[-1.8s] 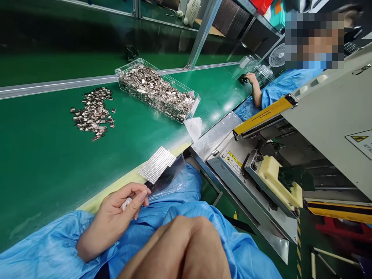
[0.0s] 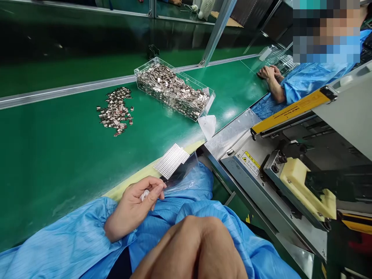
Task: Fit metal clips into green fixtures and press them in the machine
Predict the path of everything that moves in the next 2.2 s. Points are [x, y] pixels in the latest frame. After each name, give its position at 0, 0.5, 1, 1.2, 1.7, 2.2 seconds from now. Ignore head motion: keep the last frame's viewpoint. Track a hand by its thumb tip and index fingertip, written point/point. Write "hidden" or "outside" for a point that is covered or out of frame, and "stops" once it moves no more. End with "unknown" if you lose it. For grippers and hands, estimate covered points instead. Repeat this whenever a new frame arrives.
white tissue: [145, 195] [141, 192] [157, 191] [157, 192] [167, 181] [176, 200]
left hand: [162, 186]/[165, 190] [132, 158]/[149, 159] [153, 187]/[166, 175] [157, 177]/[161, 179] [159, 180]/[158, 166] [166, 200]/[174, 201]

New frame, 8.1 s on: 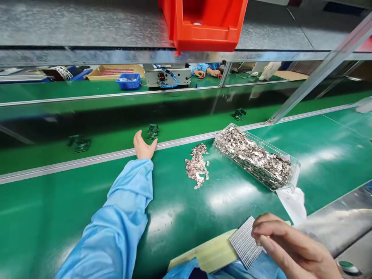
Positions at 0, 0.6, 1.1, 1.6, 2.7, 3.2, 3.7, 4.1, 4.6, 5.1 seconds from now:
green plastic fixture: [153, 132] [165, 175] [170, 197] [175, 199] [257, 247] [256, 250] [265, 270] outside [271, 260] [318, 259]
small metal clip: hidden [205, 174] hidden hidden hidden [239, 243] [243, 255] [248, 267] [237, 238] hidden
left hand: [156, 140]/[142, 131] [168, 174]/[162, 165] [171, 206]/[167, 171] [184, 197]/[172, 182] [247, 249]/[235, 220] [238, 239]/[235, 224] [246, 253]/[238, 232] [245, 262]/[243, 243] [244, 244]/[228, 221] [291, 244]/[273, 220]
right hand: [262, 237]/[259, 238] [205, 176]/[207, 175] [211, 183]/[213, 180] [210, 187]/[212, 183] [242, 237]/[242, 240] [243, 239]/[241, 240] [244, 249]/[250, 250] [256, 270]/[259, 269] [287, 270]/[274, 266] [269, 252]/[256, 260]

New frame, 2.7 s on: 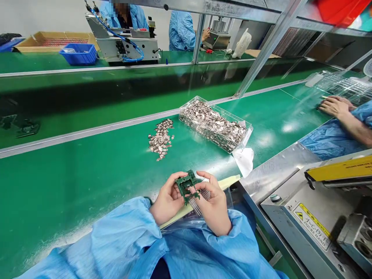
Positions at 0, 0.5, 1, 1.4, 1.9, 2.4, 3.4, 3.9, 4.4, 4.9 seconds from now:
green plastic fixture: [188, 186] [187, 189] [188, 199] [193, 207] [186, 186] [226, 180] [216, 187] [216, 187] [216, 191] [258, 240]
small metal clip: hidden [188, 194] [190, 202] [193, 209] [186, 190] hidden hidden hidden hidden hidden
left hand: [194, 197]/[187, 177] [187, 191]/[188, 180] [192, 199]/[189, 186] [192, 206]/[192, 193] [190, 193]/[182, 178] [231, 186]/[222, 172] [211, 190]/[212, 177] [210, 190]/[212, 177] [209, 194]/[212, 181] [243, 229]/[240, 209]
right hand: [192, 188]/[192, 191] [192, 190]/[191, 192] [191, 196]/[197, 197] [196, 208]/[201, 208] [226, 205]/[220, 206] [217, 197]/[209, 206] [217, 188]/[215, 189] [216, 186]/[213, 188] [216, 188]/[217, 191] [258, 260]/[279, 225]

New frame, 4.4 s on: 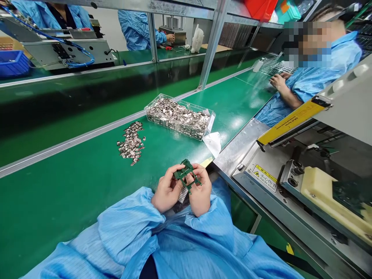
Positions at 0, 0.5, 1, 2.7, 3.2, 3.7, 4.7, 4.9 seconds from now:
green plastic fixture: [187, 175] [219, 200] outside outside hidden hidden hidden hidden
green plastic fixture: [352, 198] [352, 198] [352, 198] [245, 186] [119, 109] [119, 103] stops
green plastic fixture: outside outside outside outside outside outside outside [66, 139]
left hand: [184, 180]/[185, 168] [211, 198]/[209, 183] [341, 225]/[338, 196] [251, 191]/[254, 177] [124, 112]/[114, 103] [97, 112]/[79, 107] [45, 136]/[22, 139] [103, 152]/[91, 146]
right hand: [187, 173]/[190, 175] [222, 216]/[230, 183] outside unknown

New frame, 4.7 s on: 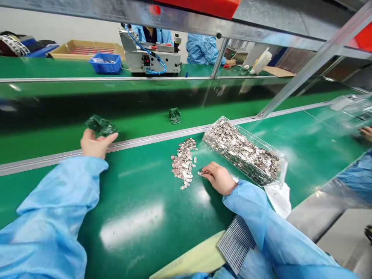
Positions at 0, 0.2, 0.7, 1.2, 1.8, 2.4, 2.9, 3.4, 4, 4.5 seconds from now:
green plastic fixture: [101, 126] [156, 162] [192, 211] [196, 213] [212, 231] [216, 239] [213, 239] [223, 257] [266, 249] [259, 240]
small metal clip: [201, 173] [200, 174] [206, 174] [222, 214] [226, 232] [219, 237] [214, 242] [223, 260] hidden hidden
left hand: [122, 136]/[106, 133] [166, 171]/[154, 158] [207, 226]/[188, 203] [209, 226]/[189, 209] [219, 243]/[202, 214] [219, 246]/[209, 222] [214, 238]/[206, 221] [223, 255]/[214, 235] [270, 249]/[252, 223] [261, 244]/[247, 222]
right hand: [203, 173]/[200, 174] [205, 176]/[204, 176] [209, 175]/[204, 171] [223, 213]/[219, 211] [228, 236]/[226, 239] [219, 236]/[217, 239] [217, 237]/[217, 237] [231, 258]/[229, 253] [253, 252]/[243, 261] [248, 259]/[237, 265]

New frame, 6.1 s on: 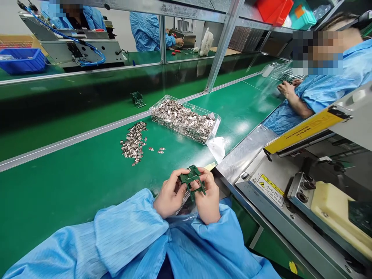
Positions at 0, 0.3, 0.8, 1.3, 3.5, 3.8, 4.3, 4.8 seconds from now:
green plastic fixture: [360, 217] [360, 217] [360, 217] [318, 183] [78, 115] stops
green plastic fixture: [193, 181] [198, 188] outside outside hidden hidden hidden hidden
green plastic fixture: hidden hidden hidden hidden outside outside outside [103, 180]
small metal clip: hidden hidden hidden hidden [161, 146] [161, 146] [160, 145] [168, 182]
left hand: [188, 184]/[189, 173] [193, 190]/[197, 178] [364, 234]/[371, 204] [358, 212]/[341, 175] [64, 121]/[36, 111] outside [4, 161]/outside [108, 198]/[88, 165]
right hand: [192, 179]/[194, 184] [202, 200]/[208, 177] outside outside [156, 150]/[158, 154] [166, 153]/[170, 153] [163, 150]/[166, 151] [172, 183]/[172, 180]

